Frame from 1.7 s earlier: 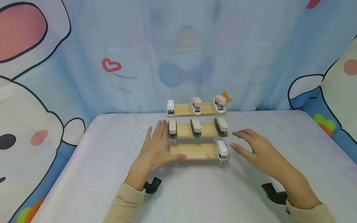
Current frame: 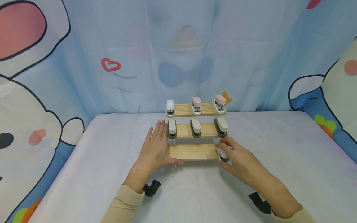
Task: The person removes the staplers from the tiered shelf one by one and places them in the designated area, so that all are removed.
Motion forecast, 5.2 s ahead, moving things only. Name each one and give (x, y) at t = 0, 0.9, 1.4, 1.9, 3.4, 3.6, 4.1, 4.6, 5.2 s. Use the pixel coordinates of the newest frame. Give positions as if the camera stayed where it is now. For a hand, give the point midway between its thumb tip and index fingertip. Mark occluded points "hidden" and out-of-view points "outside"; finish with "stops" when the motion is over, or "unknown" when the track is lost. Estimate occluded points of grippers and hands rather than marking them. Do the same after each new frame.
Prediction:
small white stapler: (223, 154) (238, 151) (243, 142) (242, 137) (241, 141) stops
right hand: (225, 152) (239, 148) (245, 140) (245, 136) (246, 141) (246, 140) (245, 133) (243, 124) (230, 123)

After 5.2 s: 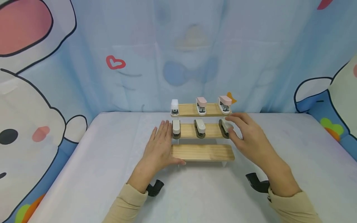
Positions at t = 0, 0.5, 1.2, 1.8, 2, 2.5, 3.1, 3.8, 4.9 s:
cream and gray stapler: (225, 128) (225, 129) (226, 129) (238, 127) (244, 127) (257, 128) (263, 132) (264, 137) (261, 141)
right hand: (235, 125) (229, 130) (233, 129) (243, 127) (248, 127) (261, 128) (266, 132) (268, 136) (266, 138)

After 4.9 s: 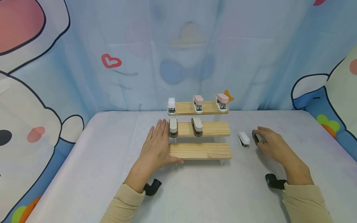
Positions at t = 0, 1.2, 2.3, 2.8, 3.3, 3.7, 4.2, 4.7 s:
cream and gray stapler: (197, 126) (197, 126) (197, 126) (197, 126) (196, 128) (197, 128) (199, 129) (204, 128)
right hand: (263, 136) (263, 122) (218, 123) (205, 127) (200, 129) (203, 129) (207, 130) (210, 127)

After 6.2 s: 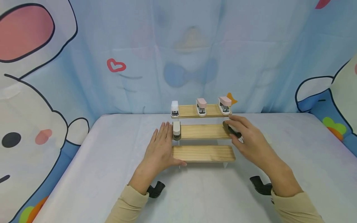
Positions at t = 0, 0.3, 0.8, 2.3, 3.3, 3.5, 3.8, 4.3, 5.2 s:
cream and gray stapler: (233, 129) (238, 129) (252, 127) (282, 133) (282, 140) (281, 141) (281, 143) (280, 143) hidden
right hand: (236, 128) (243, 128) (256, 126) (286, 132) (285, 138) (284, 140) (286, 141) (286, 138) (273, 126)

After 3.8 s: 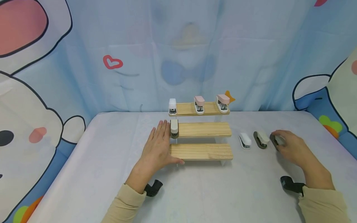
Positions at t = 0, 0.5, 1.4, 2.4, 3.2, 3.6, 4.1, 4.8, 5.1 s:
cream and gray stapler: (175, 129) (175, 129) (175, 129) (175, 129) (175, 129) (175, 129) (174, 130) (180, 129) (187, 129)
right hand: (283, 140) (283, 136) (270, 125) (230, 128) (199, 130) (190, 130) (182, 132) (189, 130) (195, 128)

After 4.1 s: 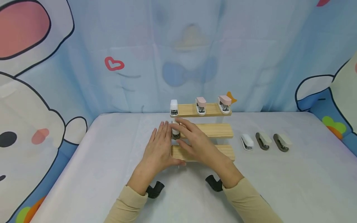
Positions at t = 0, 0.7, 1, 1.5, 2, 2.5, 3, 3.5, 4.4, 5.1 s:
cream and gray stapler: (176, 131) (181, 130) (189, 130) (190, 130) (197, 130) (208, 130) (219, 130) (231, 132) (251, 141) (256, 151)
right hand: (184, 133) (190, 131) (197, 129) (197, 131) (203, 131) (214, 130) (225, 131) (237, 132) (256, 140) (259, 151)

